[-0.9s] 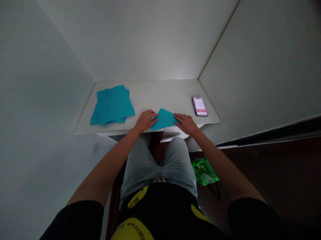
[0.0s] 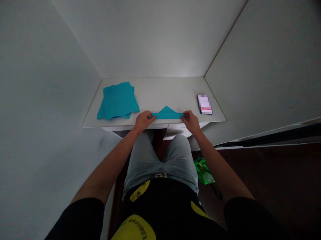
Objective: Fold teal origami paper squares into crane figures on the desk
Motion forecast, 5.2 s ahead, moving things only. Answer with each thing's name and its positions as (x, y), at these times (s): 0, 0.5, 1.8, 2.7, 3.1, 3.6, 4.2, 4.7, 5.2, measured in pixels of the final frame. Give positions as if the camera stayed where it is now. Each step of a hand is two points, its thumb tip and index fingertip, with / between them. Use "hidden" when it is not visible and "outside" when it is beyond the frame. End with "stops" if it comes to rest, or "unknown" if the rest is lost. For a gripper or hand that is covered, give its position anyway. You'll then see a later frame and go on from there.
teal paper folded into a boat: (167, 114) (167, 112) (165, 118) (170, 116) (166, 120) (165, 121) (162, 125) (155, 122) (151, 116)
left hand: (155, 116)/(153, 117) (161, 121)/(167, 118) (153, 112)/(152, 109) (173, 125)/(173, 115) (156, 126)/(159, 121) (154, 120)/(154, 115) (152, 120)/(148, 120) (148, 109)/(145, 112) (144, 105)/(139, 103)
right hand: (181, 117)/(181, 114) (170, 122)/(164, 115) (177, 114)/(178, 114) (178, 121)/(176, 115) (174, 121)/(175, 116) (173, 119)/(174, 117) (171, 121)/(172, 118) (168, 127)/(169, 126) (162, 117)/(165, 118)

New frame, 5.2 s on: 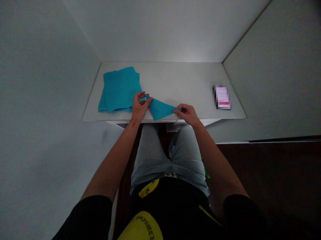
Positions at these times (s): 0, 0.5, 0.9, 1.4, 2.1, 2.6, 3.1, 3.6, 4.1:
teal paper folded into a boat: (160, 109) (162, 104) (167, 101) (167, 106) (170, 101) (165, 100) (168, 104) (171, 104) (171, 104)
left hand: (152, 96)/(146, 93) (165, 108)/(162, 92) (168, 109)/(163, 96) (166, 106)/(163, 105) (166, 106)/(159, 92) (160, 99)/(157, 103) (163, 104)/(159, 98) (165, 106)/(161, 100) (162, 104)/(163, 104)
right hand: (173, 111)/(175, 112) (172, 109)/(175, 109) (175, 108)/(175, 104) (175, 105)/(175, 99) (176, 102)/(180, 92) (181, 100)/(177, 97) (175, 105)/(175, 99) (180, 105)/(180, 104) (181, 103)/(179, 105)

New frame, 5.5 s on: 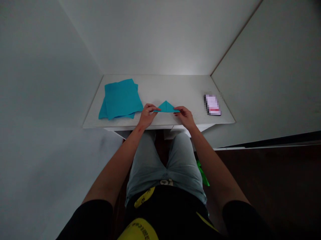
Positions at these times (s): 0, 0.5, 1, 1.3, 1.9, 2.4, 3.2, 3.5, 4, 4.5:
left hand: (156, 112)/(160, 110) (165, 116)/(165, 111) (168, 117)/(167, 115) (168, 117)/(168, 109) (159, 113)/(164, 106) (165, 115)/(164, 108) (154, 101)/(156, 106) (150, 103)/(150, 105) (168, 122)/(167, 112) (166, 123)/(164, 109)
right hand: (175, 112)/(173, 110) (169, 116)/(170, 111) (165, 114)/(168, 109) (166, 113)/(167, 108) (172, 112)/(169, 108) (167, 115)/(167, 110) (178, 103)/(176, 108) (178, 104)/(179, 107) (176, 108)/(179, 103) (161, 119)/(162, 109)

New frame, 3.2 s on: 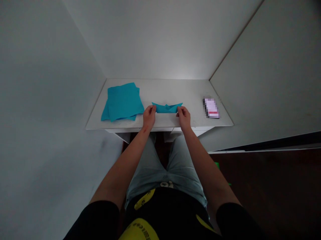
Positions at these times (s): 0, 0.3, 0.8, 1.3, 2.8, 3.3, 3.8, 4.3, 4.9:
teal paper folded into a boat: (167, 109) (166, 109) (166, 113) (165, 112) (170, 114) (195, 100) stops
teal origami paper sheet: (125, 101) (125, 101) (125, 101) (125, 101) (125, 101) (125, 101) (125, 101) (120, 99) (156, 100)
left hand: (155, 104)/(156, 108) (151, 105)/(151, 107) (168, 124)/(168, 115) (166, 125)/(164, 111) (159, 115)/(160, 115) (162, 118)/(157, 106) (158, 117)/(155, 106) (131, 109)/(132, 108) (159, 78)/(153, 79)
right hand: (178, 106)/(176, 110) (178, 107)/(179, 110) (176, 111)/(179, 106) (162, 121)/(163, 112) (178, 119)/(178, 119) (202, 107)/(200, 108) (204, 105)/(206, 103) (175, 120)/(176, 117) (174, 112)/(173, 106)

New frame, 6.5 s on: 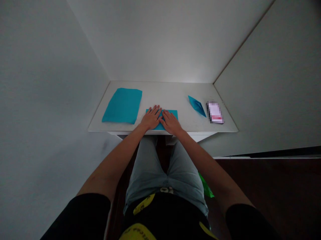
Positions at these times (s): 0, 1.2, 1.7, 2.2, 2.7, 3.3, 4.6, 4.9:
teal origami paper sheet: (162, 119) (163, 122) (161, 109) (158, 113) (165, 120) (161, 119) stops
left hand: (160, 118)/(161, 109) (171, 138)/(169, 122) (151, 107)/(152, 103) (149, 112)/(146, 108) (164, 123)/(165, 116) (167, 126)/(166, 115) (157, 117)/(150, 107) (161, 115)/(160, 110)
right hand: (159, 119)/(160, 112) (173, 123)/(172, 117) (177, 112)/(176, 107) (165, 115)/(168, 115) (173, 116)/(172, 113) (166, 129)/(166, 120) (168, 123)/(165, 117) (167, 124)/(165, 117)

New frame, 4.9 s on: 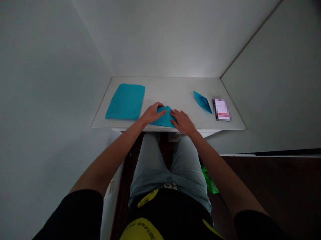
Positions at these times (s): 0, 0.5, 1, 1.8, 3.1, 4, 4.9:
left hand: (165, 111)/(164, 107) (172, 125)/(170, 114) (165, 125)/(161, 114) (163, 132)/(161, 122) (159, 128)/(159, 117) (172, 124)/(176, 119) (174, 131)/(177, 121)
right hand: (171, 120)/(169, 113) (173, 115)/(167, 112) (169, 114)/(165, 107) (175, 127)/(174, 119) (176, 130)/(177, 116) (177, 119)/(180, 111) (180, 119)/(179, 118)

